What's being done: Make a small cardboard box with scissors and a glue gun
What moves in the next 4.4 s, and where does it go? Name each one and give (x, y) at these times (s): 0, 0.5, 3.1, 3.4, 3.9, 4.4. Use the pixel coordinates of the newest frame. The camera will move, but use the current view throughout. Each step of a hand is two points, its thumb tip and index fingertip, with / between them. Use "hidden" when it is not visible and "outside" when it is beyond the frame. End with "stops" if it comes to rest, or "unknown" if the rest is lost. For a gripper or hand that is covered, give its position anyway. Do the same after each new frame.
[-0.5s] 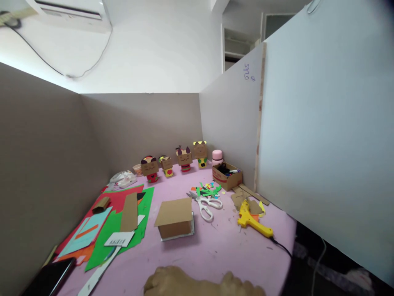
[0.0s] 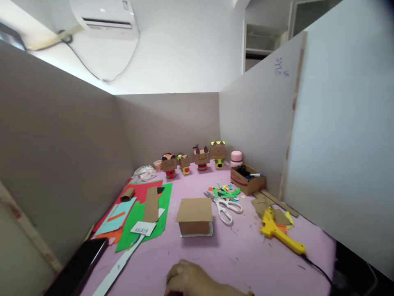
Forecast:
small brown cardboard box: (195, 216) (195, 216) (195, 216) (197, 220) (190, 217) (178, 207)
right hand: outside (186, 246)/(186, 251) (212, 207)/(209, 204) (213, 212)/(209, 205) (211, 213)/(207, 205) (225, 201)/(227, 197)

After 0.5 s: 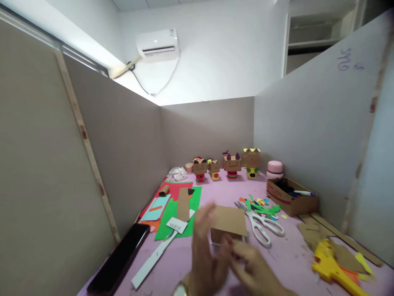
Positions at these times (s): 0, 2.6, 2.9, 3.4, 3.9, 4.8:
small brown cardboard box: (228, 224) (228, 224) (230, 226) (222, 221) (210, 208) (210, 206)
left hand: (213, 225)/(208, 211) (160, 235)/(140, 220) (231, 249)/(207, 207) (222, 244)/(204, 205) (204, 211)/(196, 204) (196, 211)/(208, 212)
right hand: (221, 250)/(219, 254) (245, 216)/(241, 212) (247, 221)/(241, 213) (244, 222)/(239, 213) (261, 213)/(263, 209) (255, 217)/(255, 210)

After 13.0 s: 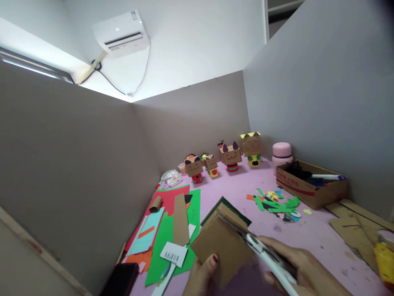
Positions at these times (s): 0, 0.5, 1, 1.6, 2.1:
small brown cardboard box: (222, 242) (221, 241) (219, 241) (215, 236) (212, 233)
white-handled scissors: (259, 248) (255, 248) (255, 243) (255, 239) (261, 229)
left hand: (213, 256)/(209, 230) (212, 254)/(206, 231) (210, 252)/(205, 230) (208, 246)/(201, 227) (209, 242)/(191, 221)

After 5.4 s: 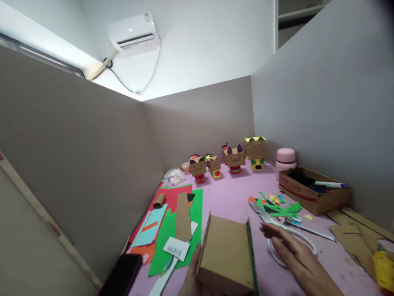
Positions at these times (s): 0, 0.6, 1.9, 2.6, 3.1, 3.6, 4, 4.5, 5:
small brown cardboard box: (227, 253) (199, 241) (218, 233) (221, 236) (223, 237) (205, 234) (200, 238) (200, 229) (206, 224)
white-handled scissors: (275, 225) (269, 225) (277, 224) (279, 225) (272, 233) (271, 230) stops
left hand: (197, 256)/(220, 250) (192, 264)/(221, 242) (215, 254)/(189, 232) unknown
right hand: (272, 235)/(263, 225) (275, 241)/(275, 225) (271, 230)/(272, 231) (268, 246)/(267, 222) (266, 250)/(262, 219) (266, 249)/(264, 228) (263, 249)/(262, 233) (262, 246)/(263, 232) (263, 250)/(260, 231)

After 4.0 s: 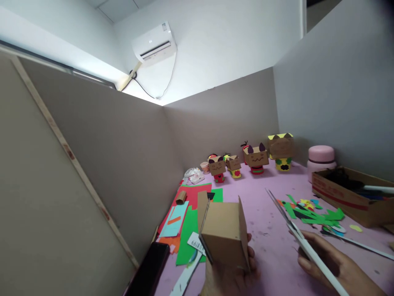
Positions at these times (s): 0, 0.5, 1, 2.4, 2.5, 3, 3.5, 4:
small brown cardboard box: (224, 234) (224, 225) (229, 222) (233, 226) (233, 226) (235, 226) stops
white-handled scissors: (298, 235) (301, 236) (302, 237) (284, 249) (283, 247) (284, 248) stops
left hand: (223, 238)/(249, 239) (223, 237)/(244, 235) (215, 228)/(221, 221) (226, 236)/(217, 222) (227, 236)/(218, 222) (227, 238)/(220, 222) (228, 239)/(222, 223) (230, 242)/(225, 222)
right hand: (295, 254)/(294, 238) (294, 251)/(294, 237) (295, 255)/(291, 235) (292, 281)/(273, 241) (293, 280)/(274, 240) (295, 280)/(277, 245) (296, 278)/(275, 246) (298, 279)/(280, 251)

